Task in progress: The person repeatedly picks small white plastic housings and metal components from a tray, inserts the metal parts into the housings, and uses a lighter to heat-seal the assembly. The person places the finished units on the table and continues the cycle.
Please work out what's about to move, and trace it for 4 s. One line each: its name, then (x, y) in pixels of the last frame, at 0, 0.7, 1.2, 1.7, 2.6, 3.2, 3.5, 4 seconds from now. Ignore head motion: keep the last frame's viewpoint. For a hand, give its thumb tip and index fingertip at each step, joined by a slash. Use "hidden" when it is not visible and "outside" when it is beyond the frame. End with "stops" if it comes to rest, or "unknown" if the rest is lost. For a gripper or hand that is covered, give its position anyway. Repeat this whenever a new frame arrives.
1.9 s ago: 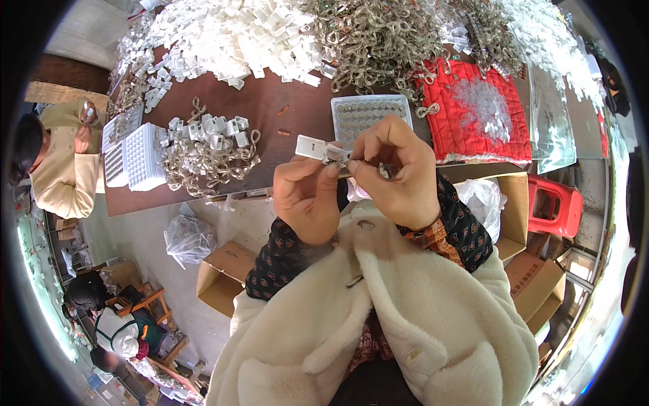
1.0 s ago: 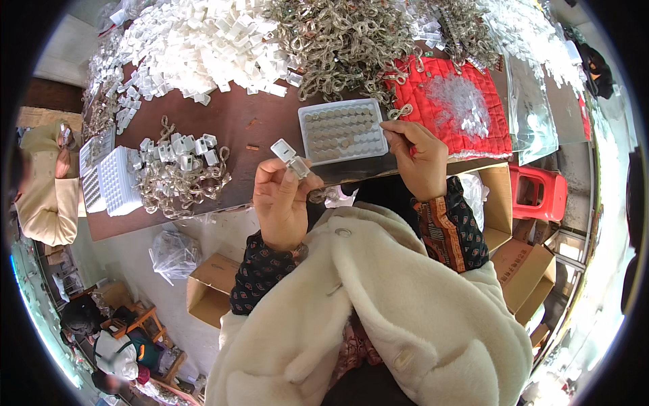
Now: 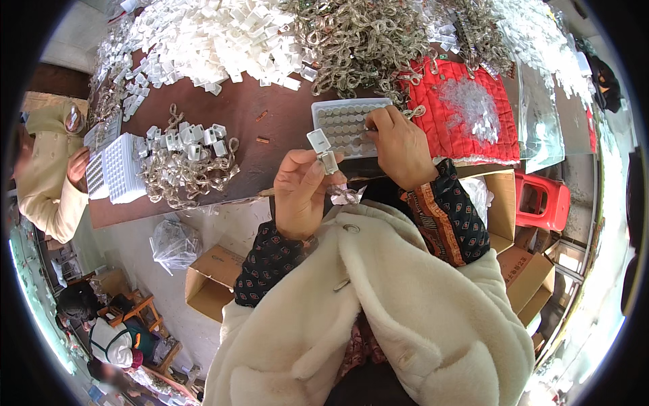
white plastic battery housing: (323, 150) (330, 151) (319, 153) (327, 155) (326, 174) (323, 176) (323, 173) (340, 171)
coiled wire LED string: (343, 193) (344, 193) (341, 194) (343, 192) (339, 214) (341, 220) (341, 217) (362, 203)
left hand: (313, 166)/(316, 155) (323, 171)/(321, 159) (311, 169)/(309, 158) (321, 173)/(319, 164) (307, 178)/(314, 176) (305, 172)/(320, 163) (313, 173)/(326, 167) (330, 169)/(333, 173)
right hand: (375, 134)/(371, 123) (347, 167)/(339, 157) (372, 142)/(363, 134) (349, 162)/(344, 156) (330, 174)/(324, 161) (335, 184)/(327, 175) (350, 192)/(341, 174) (448, 132)/(451, 129)

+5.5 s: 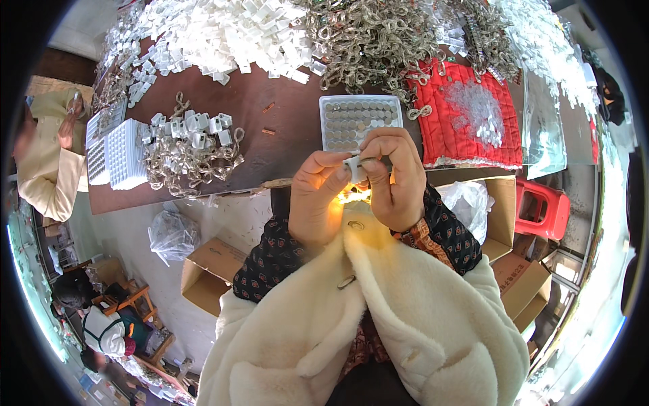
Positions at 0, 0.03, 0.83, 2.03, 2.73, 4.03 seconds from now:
white plastic battery housing: (355, 170) (355, 169) (348, 175) (223, 121) hidden hidden
white plastic battery housing: hidden hidden hidden (299, 110) (321, 152) (327, 151)
coiled wire LED string: (420, 112) (420, 112) (420, 112) (420, 112) (418, 110) (392, 164)
left hand: (340, 173)/(348, 158) (340, 173)/(348, 158) (334, 174)/(337, 162) (280, 120)/(280, 115) (331, 158)/(332, 135) (336, 171)/(334, 144)
right hand: (369, 156)/(369, 152) (369, 156)/(369, 151) (357, 169)/(357, 156) (350, 132)/(346, 113) (420, 95)/(428, 93) (372, 162)/(371, 147)

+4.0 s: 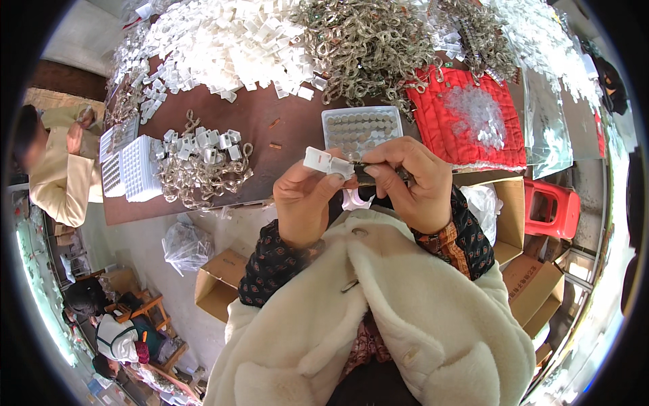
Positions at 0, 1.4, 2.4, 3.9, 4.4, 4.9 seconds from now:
white plastic battery housing: (329, 163) (326, 165) (324, 156) (333, 183) (326, 170) (334, 167)
coiled wire LED string: (390, 173) (372, 179) (347, 191) (343, 229) (346, 212) (350, 207)
left hand: (337, 182)/(335, 157) (331, 188)/(314, 177) (315, 173)/(314, 161) (326, 205)/(325, 195) (317, 186)/(319, 177) (324, 184)/(327, 177)
right hand: (372, 171)/(369, 158) (352, 182)/(367, 172) (381, 152)/(375, 139) (353, 203)/(329, 196) (373, 149)/(364, 138) (354, 174)/(349, 168)

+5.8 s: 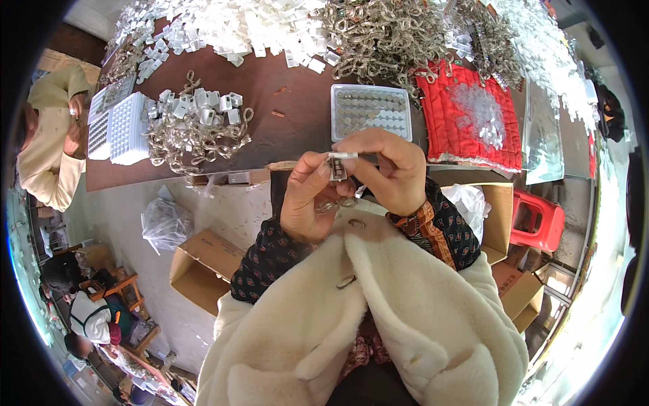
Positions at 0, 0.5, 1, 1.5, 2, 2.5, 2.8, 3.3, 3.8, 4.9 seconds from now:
white plastic battery housing: (339, 164) (332, 164) (337, 158) (343, 159) (356, 159) (363, 161) (354, 167) (275, 120) stops
coiled wire LED string: (340, 203) (334, 205) (353, 190) (359, 190) (366, 188) (357, 191) (347, 192) hidden hidden hidden
empty cardboard box: (205, 270) (205, 270) (205, 270) (205, 270) (205, 270) (205, 270) (205, 270) (205, 270) (208, 279) (157, 318)
left hand: (318, 168)/(326, 163) (317, 167)/(334, 156) (330, 155)/(337, 156) (339, 152)/(344, 155) (351, 156)/(354, 148) (353, 161)/(354, 149) (345, 168)/(343, 155) (284, 128)/(272, 114) (251, 273)/(235, 283) (182, 398)/(176, 395)
right hand: (345, 165)/(340, 151) (346, 174)/(341, 160) (456, 130)/(458, 119) (460, 118)/(462, 111) (457, 115)/(454, 107) (382, 167)/(378, 150) (374, 164)/(374, 157) (361, 152)/(355, 139) (366, 176)/(358, 167) (143, 268)/(135, 234)

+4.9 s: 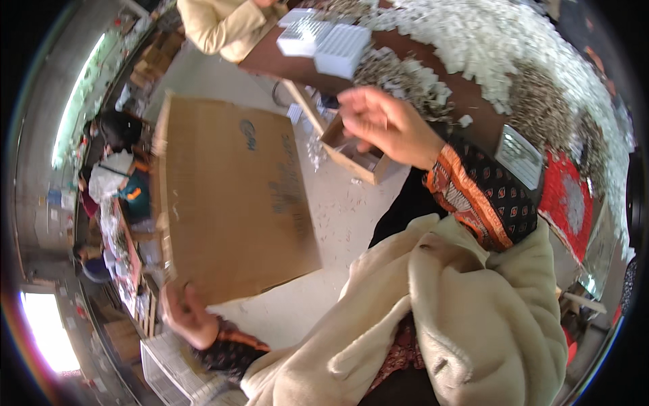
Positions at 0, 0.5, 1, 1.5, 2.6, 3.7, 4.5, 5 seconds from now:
empty cardboard box: (235, 198) hidden (553, 360) (549, 388) hidden hidden hidden hidden

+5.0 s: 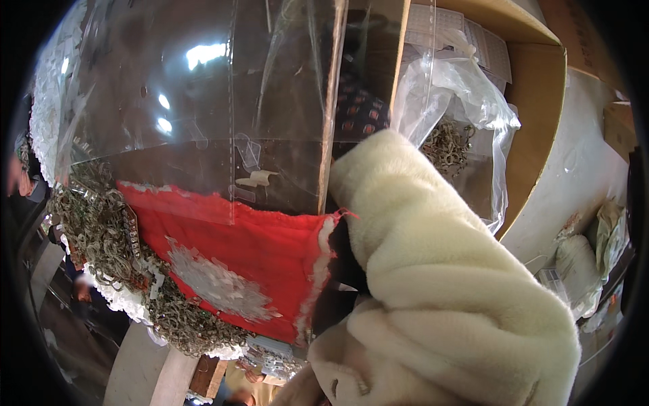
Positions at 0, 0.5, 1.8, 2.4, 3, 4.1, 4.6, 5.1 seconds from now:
coiled wire LED string: hidden hidden hidden hidden hidden hidden (213, 323) (226, 373)
left hand: (231, 376)/(232, 371) (229, 375)/(230, 369) (232, 373)/(234, 368) (253, 351)/(255, 346) (289, 336)/(291, 331) (340, 339)/(341, 334) (296, 363)/(291, 364) (276, 361)/(268, 366)
right hand: (310, 35)/(313, 19) (314, 97)/(313, 89) (244, 151)/(240, 148) (311, 13)/(312, 12) (327, 97)/(328, 96) (259, 317)/(247, 316) (220, 326)/(208, 322) (226, 380)/(213, 374)

